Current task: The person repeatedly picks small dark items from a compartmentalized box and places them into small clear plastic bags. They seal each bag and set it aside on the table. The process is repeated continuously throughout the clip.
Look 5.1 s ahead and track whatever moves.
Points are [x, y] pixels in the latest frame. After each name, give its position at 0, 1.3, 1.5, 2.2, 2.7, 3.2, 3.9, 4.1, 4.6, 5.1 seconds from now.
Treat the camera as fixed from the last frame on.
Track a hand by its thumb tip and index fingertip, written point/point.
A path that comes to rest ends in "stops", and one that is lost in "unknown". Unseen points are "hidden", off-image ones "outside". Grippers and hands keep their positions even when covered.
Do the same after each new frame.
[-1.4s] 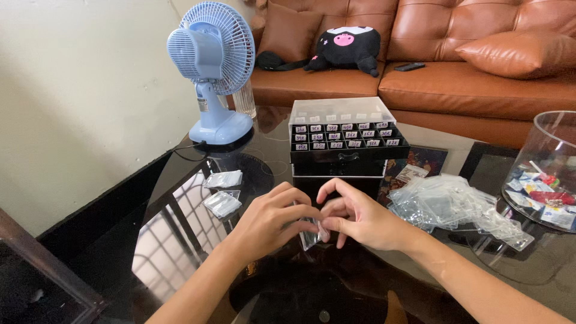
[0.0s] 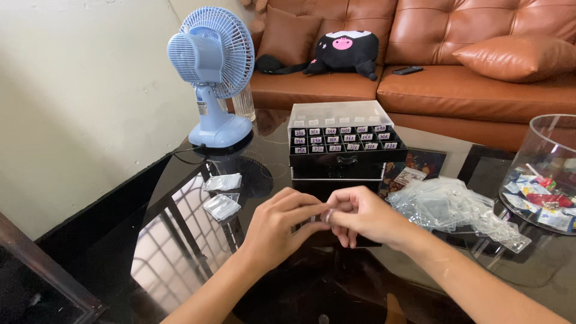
small clear zip bag: [322, 219] [309, 215] [310, 215] [314, 230] [313, 232] [321, 235] [316, 230] [312, 228] stops
tiny dark metal piece: hidden hidden [348, 144] [320, 214] [314, 240] [321, 242] [317, 240] [311, 238] [314, 231] [313, 232]
left hand: [329, 224]/[330, 207] [320, 221]/[314, 210] [320, 221]/[314, 211] [325, 230]/[318, 220] [314, 210]/[312, 217] [313, 219]/[314, 222] [308, 213]/[309, 213] [305, 208]/[308, 208] stops
right hand: [326, 217]/[327, 224] [353, 150]/[354, 151] [354, 144]/[355, 146] [323, 220]/[320, 225] [323, 220]/[318, 205] [319, 220]/[317, 216] [320, 211]/[317, 214] [318, 211]/[316, 208] [329, 210]/[327, 211] [324, 209]/[319, 211]

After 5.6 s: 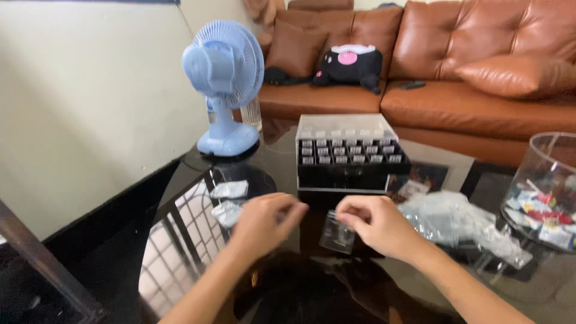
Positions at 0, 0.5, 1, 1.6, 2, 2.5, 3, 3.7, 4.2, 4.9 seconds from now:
small clear zip bag: [337, 232] [422, 212] hidden hidden hidden hidden hidden hidden hidden hidden
small clear zip bag: hidden hidden [199, 185] [309, 211] [314, 236] [313, 243] [319, 219] [318, 212] [317, 213] [318, 220]
left hand: [302, 206]/[300, 211] [236, 219]/[228, 212] [221, 197]/[220, 206] [311, 211]/[310, 202] [318, 221]/[319, 217] [310, 223]/[322, 224] [330, 233]/[326, 208] [321, 219]/[318, 202] [319, 220]/[317, 204] [322, 221]/[314, 210]
right hand: [341, 217]/[337, 221] [432, 207]/[430, 209] [431, 184]/[423, 192] [318, 208]/[313, 216] [322, 218]/[322, 229] [320, 232]/[325, 239] [332, 224]/[333, 227] [348, 155]/[348, 158] [363, 160]/[358, 162] [325, 198]/[326, 205]

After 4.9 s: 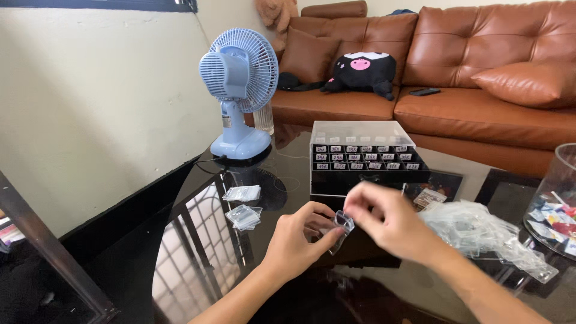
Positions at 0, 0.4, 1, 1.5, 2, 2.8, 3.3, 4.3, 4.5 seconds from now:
small clear zip bag: [338, 230] [341, 242] [339, 249] [338, 247] [340, 243] [339, 239] [379, 238] hidden hidden
tiny dark metal piece: [345, 213] [342, 225] [339, 257] [341, 254] [343, 254] [342, 248] [380, 248] hidden hidden
left hand: [343, 232]/[334, 220] [347, 239]/[336, 227] [337, 227]/[338, 236] [336, 225]/[338, 231] [338, 226]/[336, 235] [330, 226]/[335, 230] [306, 210]/[304, 218] [236, 211]/[233, 223] [240, 223]/[243, 221]
right hand: [346, 208]/[347, 215] [346, 224]/[341, 236] [341, 233]/[340, 232] [341, 229]/[342, 234] [346, 227]/[344, 231] [350, 225]/[349, 227] [373, 214]/[369, 223] [347, 241]/[333, 223] [350, 239]/[335, 226]

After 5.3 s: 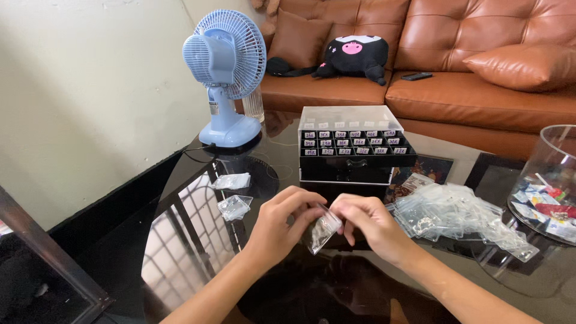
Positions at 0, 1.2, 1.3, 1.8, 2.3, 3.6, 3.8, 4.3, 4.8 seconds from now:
small clear zip bag: [322, 230] [319, 225] [320, 226] [318, 222] [318, 233] [320, 219] [318, 210] [310, 210] [311, 212]
left hand: [320, 210]/[324, 204] [319, 210]/[323, 210] [320, 211]/[316, 207] [321, 222]/[325, 205] [323, 215]/[326, 214] [336, 231]/[329, 212] [327, 216]/[321, 204] [320, 214]/[313, 206] [321, 216]/[314, 208]
right hand: [338, 204]/[329, 228] [330, 209]/[326, 222] [325, 214]/[326, 214] [331, 212]/[336, 230] [326, 220]/[323, 228] [329, 219]/[326, 231] [360, 168]/[349, 167] [358, 144]/[357, 150] [365, 143]/[360, 146]

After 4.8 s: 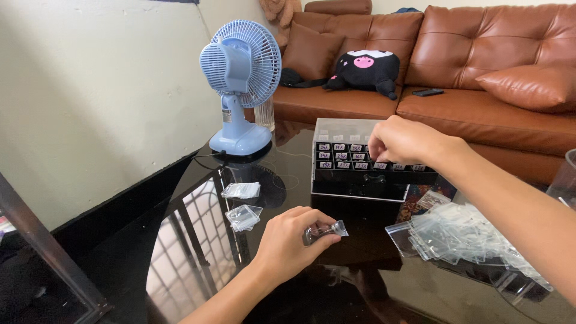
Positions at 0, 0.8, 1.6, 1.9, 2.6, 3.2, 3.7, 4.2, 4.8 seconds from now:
small clear zip bag: [328, 231] [328, 233] [339, 249] [341, 242] [346, 254] [343, 245] [341, 244] [405, 264] hidden
tiny dark metal piece: hidden [374, 157] [342, 237] [343, 245] [346, 264] [341, 256] [339, 256] [407, 272] hidden
left hand: [338, 236]/[332, 228] [339, 238]/[333, 231] [349, 256]/[337, 238] [351, 257]/[329, 231] [342, 237]/[340, 243] [335, 228]/[335, 228] [332, 228]/[334, 228] [276, 205]/[286, 204] [242, 201]/[237, 211]
right hand: [383, 160]/[377, 163] [378, 155]/[380, 157] [346, 238]/[345, 244] [342, 244]/[342, 227] [346, 235]/[347, 241] [349, 234]/[347, 231] [351, 231]/[349, 232] [393, 243]/[402, 252] [404, 221]/[398, 204]

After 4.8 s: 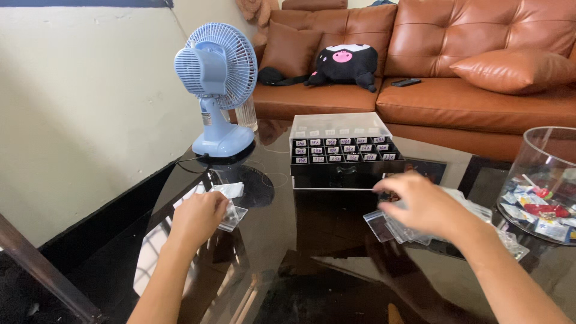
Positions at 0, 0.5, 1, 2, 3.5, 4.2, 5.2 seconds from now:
small clear zip bag: hidden [210, 208] [304, 231] [315, 244] [322, 256] [314, 226] [309, 225]
left hand: [225, 201]/[221, 211] [218, 197]/[218, 199] [309, 225]/[303, 217] [326, 237]/[325, 227] [323, 241]/[324, 246] [323, 231]/[319, 215] [319, 227]/[315, 216]
right hand: [381, 208]/[375, 192] [355, 231]/[356, 239] [323, 220]/[318, 222] [325, 224]/[321, 232] [330, 244]/[329, 252] [347, 199]/[342, 206] [356, 160]/[356, 160]

